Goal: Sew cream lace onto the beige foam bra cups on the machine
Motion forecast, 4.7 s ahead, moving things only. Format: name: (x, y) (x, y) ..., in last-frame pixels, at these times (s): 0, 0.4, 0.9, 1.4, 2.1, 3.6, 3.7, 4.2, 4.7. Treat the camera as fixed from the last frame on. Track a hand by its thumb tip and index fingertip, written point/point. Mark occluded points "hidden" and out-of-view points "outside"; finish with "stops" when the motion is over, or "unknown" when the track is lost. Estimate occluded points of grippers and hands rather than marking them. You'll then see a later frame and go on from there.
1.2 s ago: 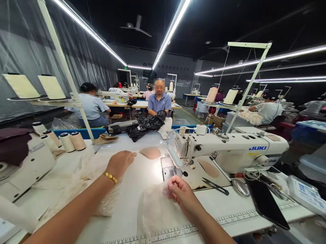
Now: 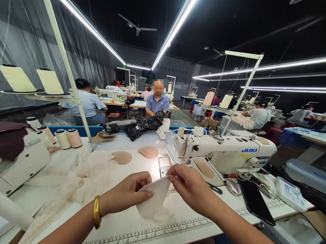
cream lace piece: (157, 209) (150, 189) (153, 187) (166, 177) (168, 176) (166, 168) (165, 166) (157, 189) (163, 203)
beige foam bra cup: (154, 195) (151, 187) (154, 185) (167, 173) (169, 172) (168, 167) (167, 166) (160, 190) (164, 202)
left hand: (155, 193)/(146, 191) (138, 188)/(139, 192) (151, 183)/(146, 178) (164, 181)/(160, 186) (166, 182)/(167, 186) (165, 170)/(168, 172) (160, 170)/(166, 171) (152, 190)/(154, 191) (156, 186)/(157, 188)
right hand: (171, 177)/(168, 181) (164, 189)/(158, 194) (167, 189)/(164, 196) (176, 180)/(169, 183) (179, 182)/(173, 188) (179, 176)/(175, 179) (177, 177)/(174, 179) (164, 200)/(165, 186) (175, 202)/(174, 187)

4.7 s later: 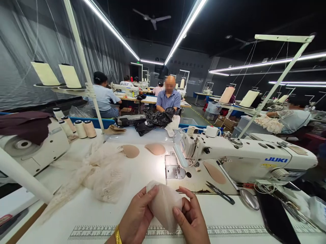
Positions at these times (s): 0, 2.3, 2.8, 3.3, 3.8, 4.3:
cream lace piece: (165, 203) (183, 196) (185, 198) (183, 189) (181, 186) (183, 179)
beige foam bra cup: (166, 205) (180, 183) (180, 182) (178, 175) (177, 172) (175, 169)
left hand: (159, 186)/(160, 187) (172, 191)/(170, 194) (172, 190)/(169, 192) (165, 182)/(170, 186) (165, 177)/(169, 181) (179, 174)/(176, 182)
right hand: (177, 205)/(178, 189) (190, 178)/(181, 179) (190, 179)/(181, 179) unknown

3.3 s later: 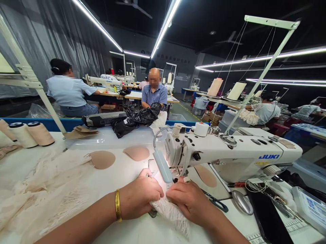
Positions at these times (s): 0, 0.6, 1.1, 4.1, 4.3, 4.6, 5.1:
cream lace piece: (169, 207) (167, 202) (170, 191) (167, 192) (167, 192) (165, 189) (160, 180)
beige foam bra cup: (163, 188) (161, 183) (159, 178) (166, 188) (165, 188) (164, 186) (159, 178)
left hand: (146, 200)/(151, 207) (147, 192)/(151, 198) (165, 186)/(161, 196) unknown

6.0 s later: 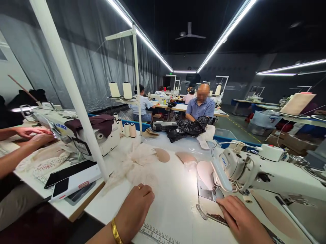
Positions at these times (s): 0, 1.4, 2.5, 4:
cream lace piece: (145, 186) (185, 210) (180, 204) (199, 185)
beige foam bra cup: (186, 157) (186, 157) (183, 155) (201, 195)
left hand: (151, 198)/(155, 202) (174, 205)/(173, 215) (190, 150)/(188, 145) (191, 194)/(194, 199)
right hand: (221, 208)/(214, 205) (194, 243)/(191, 239) (197, 186)/(198, 194) (215, 201)/(210, 208)

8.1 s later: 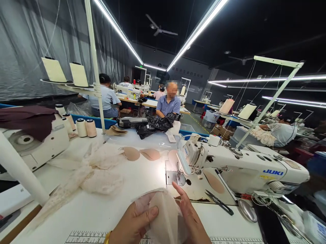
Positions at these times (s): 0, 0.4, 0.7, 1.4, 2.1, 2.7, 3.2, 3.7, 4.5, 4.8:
cream lace piece: (159, 213) (156, 206) (158, 205) (183, 209) (184, 207) (183, 206) (181, 197) (181, 194) (177, 187) (170, 177)
beige foam bra cup: (166, 217) (163, 209) (165, 207) (184, 207) (180, 192) (179, 190) (178, 182) (177, 177) (175, 174) (170, 175)
left hand: (160, 205)/(166, 193) (155, 187)/(156, 186) (158, 187)/(159, 186) (169, 227)/(170, 225) (162, 203)/(173, 205) (162, 197)/(173, 202) (166, 188)/(169, 190) (168, 186)/(172, 186) (168, 188)/(169, 185) (165, 179)/(165, 176)

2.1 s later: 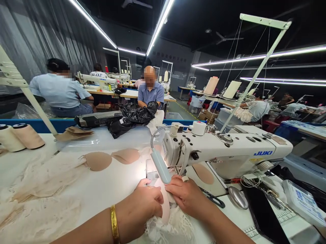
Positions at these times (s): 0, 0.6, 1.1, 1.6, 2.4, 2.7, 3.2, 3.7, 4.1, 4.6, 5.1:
cream lace piece: (169, 222) (167, 222) (164, 210) (164, 205) (159, 198) (153, 181) (161, 196) (163, 194) (163, 193) stops
beige foam bra cup: (163, 202) (162, 199) (160, 190) (159, 184) (156, 181) (152, 179) (159, 189) (160, 189) (161, 188) stops
left hand: (141, 222)/(155, 222) (140, 217)/(154, 220) (144, 202)/(148, 204) (148, 199)/(151, 199) (149, 199)/(149, 197) (149, 183)/(148, 179) (148, 204)/(156, 198) (144, 197)/(160, 195) (145, 188)/(157, 190) (147, 188)/(161, 188) (148, 190)/(161, 188)
right hand: (174, 189)/(165, 194) (176, 189)/(166, 192) (177, 191)/(171, 198) (181, 188)/(172, 188) (175, 187)/(167, 185) (154, 189)/(160, 188) (178, 185)/(170, 190) (171, 189)/(163, 187) (172, 183)/(164, 178) (177, 180)/(173, 181) (177, 178)/(174, 177)

